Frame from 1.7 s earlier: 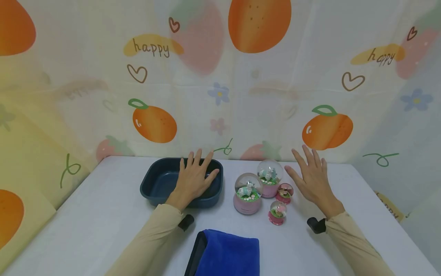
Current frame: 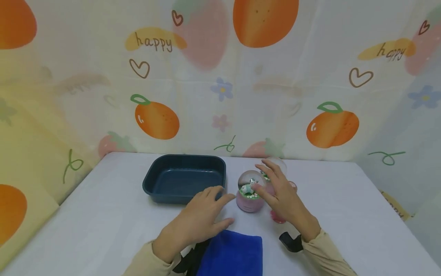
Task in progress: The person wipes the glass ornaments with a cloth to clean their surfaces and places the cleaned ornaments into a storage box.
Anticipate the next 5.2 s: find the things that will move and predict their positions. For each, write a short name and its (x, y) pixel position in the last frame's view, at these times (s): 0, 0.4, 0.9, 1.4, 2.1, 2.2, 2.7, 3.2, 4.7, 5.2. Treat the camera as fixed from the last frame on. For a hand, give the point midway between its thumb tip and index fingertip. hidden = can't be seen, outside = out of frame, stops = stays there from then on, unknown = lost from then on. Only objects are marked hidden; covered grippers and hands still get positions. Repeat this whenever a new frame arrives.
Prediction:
blue cleaning cloth: (229, 255) (229, 255) (227, 256) (227, 255) (210, 212) (208, 205) (199, 187) (204, 186) (214, 187) (218, 192)
large snow globe with pink base: (250, 192) (250, 192) (251, 191) (251, 191) (250, 198) (250, 200) (245, 212) (245, 212) (253, 205) (247, 205)
left hand: (229, 207) (237, 235) (232, 245) (228, 246) (207, 196) (202, 191) (189, 175) (196, 174) (204, 177) (215, 186)
right hand: (250, 176) (244, 184) (248, 183) (247, 184) (244, 191) (244, 193) (241, 206) (239, 209) (243, 208) (243, 206)

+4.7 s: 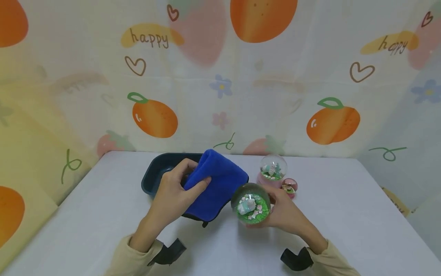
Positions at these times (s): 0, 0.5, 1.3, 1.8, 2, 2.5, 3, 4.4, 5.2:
blue cleaning cloth: (213, 186) (216, 191) (229, 199) (228, 194) (226, 195) (226, 201) (223, 197) (218, 204) (219, 202)
large snow globe with pink base: (252, 204) (247, 204) (258, 193) (257, 188) (258, 188) (255, 195) (256, 192) (261, 198) (262, 196)
left hand: (202, 176) (214, 185) (223, 180) (221, 179) (221, 181) (225, 190) (220, 188) (219, 191) (217, 189)
right hand: (242, 207) (243, 204) (250, 193) (253, 186) (254, 186) (252, 193) (254, 190) (258, 194) (259, 193)

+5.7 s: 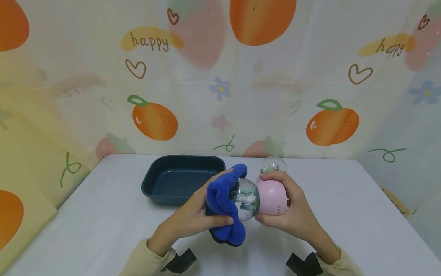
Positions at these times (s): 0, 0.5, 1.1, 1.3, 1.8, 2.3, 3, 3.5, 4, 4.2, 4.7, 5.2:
blue cleaning cloth: (225, 204) (221, 205) (230, 199) (233, 199) (226, 206) (222, 209) (216, 204) (224, 207) (225, 205) (223, 208) (227, 200) (224, 196)
left hand: (229, 193) (224, 193) (234, 195) (235, 199) (231, 194) (233, 194) (222, 185) (232, 196) (233, 196) (232, 194) (230, 191) (227, 187)
right hand: (254, 196) (254, 198) (255, 194) (255, 193) (254, 199) (252, 201) (251, 203) (252, 199) (254, 196) (254, 195) (257, 190) (260, 185)

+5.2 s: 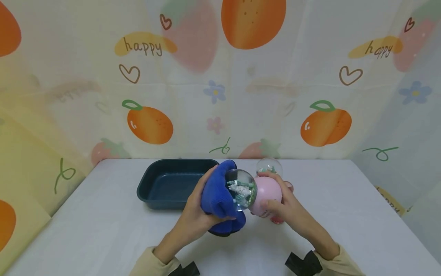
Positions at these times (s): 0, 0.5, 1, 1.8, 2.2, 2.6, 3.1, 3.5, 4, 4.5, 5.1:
blue cleaning cloth: (219, 198) (218, 199) (223, 203) (223, 199) (219, 195) (220, 197) (219, 199) (218, 197) (223, 196) (230, 204) (226, 221)
large snow globe with pink base: (254, 193) (251, 195) (249, 190) (245, 194) (243, 191) (244, 194) (247, 193) (246, 189) (250, 192) (252, 201) (248, 212)
left hand: (222, 189) (222, 192) (222, 188) (223, 186) (219, 183) (220, 184) (217, 182) (219, 182) (225, 191) (230, 203) (235, 203)
right hand: (255, 186) (252, 188) (251, 189) (247, 194) (246, 192) (246, 197) (250, 195) (250, 190) (250, 191) (252, 196) (243, 210)

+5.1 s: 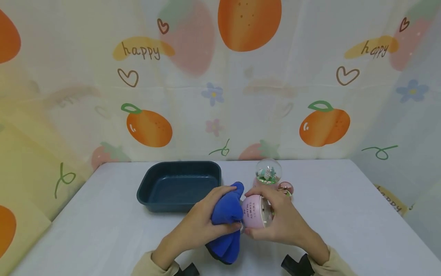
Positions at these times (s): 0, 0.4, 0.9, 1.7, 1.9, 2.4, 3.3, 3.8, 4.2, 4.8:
blue cleaning cloth: (225, 222) (214, 223) (222, 212) (222, 202) (222, 200) (222, 204) (225, 213) (229, 215) (226, 212) (210, 198)
large snow globe with pink base: (247, 213) (247, 219) (255, 198) (251, 193) (248, 189) (248, 190) (259, 198) (262, 200) (260, 192) (259, 187)
left hand: (234, 205) (223, 203) (225, 197) (220, 189) (221, 189) (220, 188) (227, 197) (231, 199) (225, 194) (207, 187)
right hand: (242, 211) (244, 213) (258, 190) (252, 196) (254, 190) (251, 193) (239, 197) (247, 201) (250, 195) (255, 189)

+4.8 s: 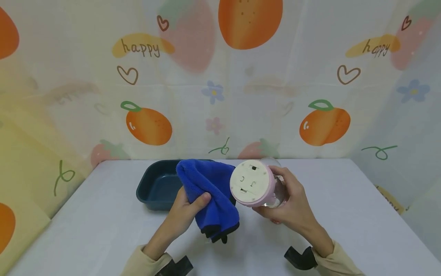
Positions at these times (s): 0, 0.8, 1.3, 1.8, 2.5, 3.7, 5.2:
blue cleaning cloth: (209, 197) (217, 210) (210, 203) (220, 209) (212, 203) (210, 211) (222, 212)
large snow globe with pink base: (258, 186) (250, 200) (250, 198) (252, 196) (251, 198) (247, 207) (249, 195)
left hand: (207, 185) (220, 190) (211, 187) (222, 189) (211, 187) (213, 187) (221, 187)
right hand: (255, 188) (246, 198) (247, 195) (247, 195) (246, 196) (244, 203) (248, 192)

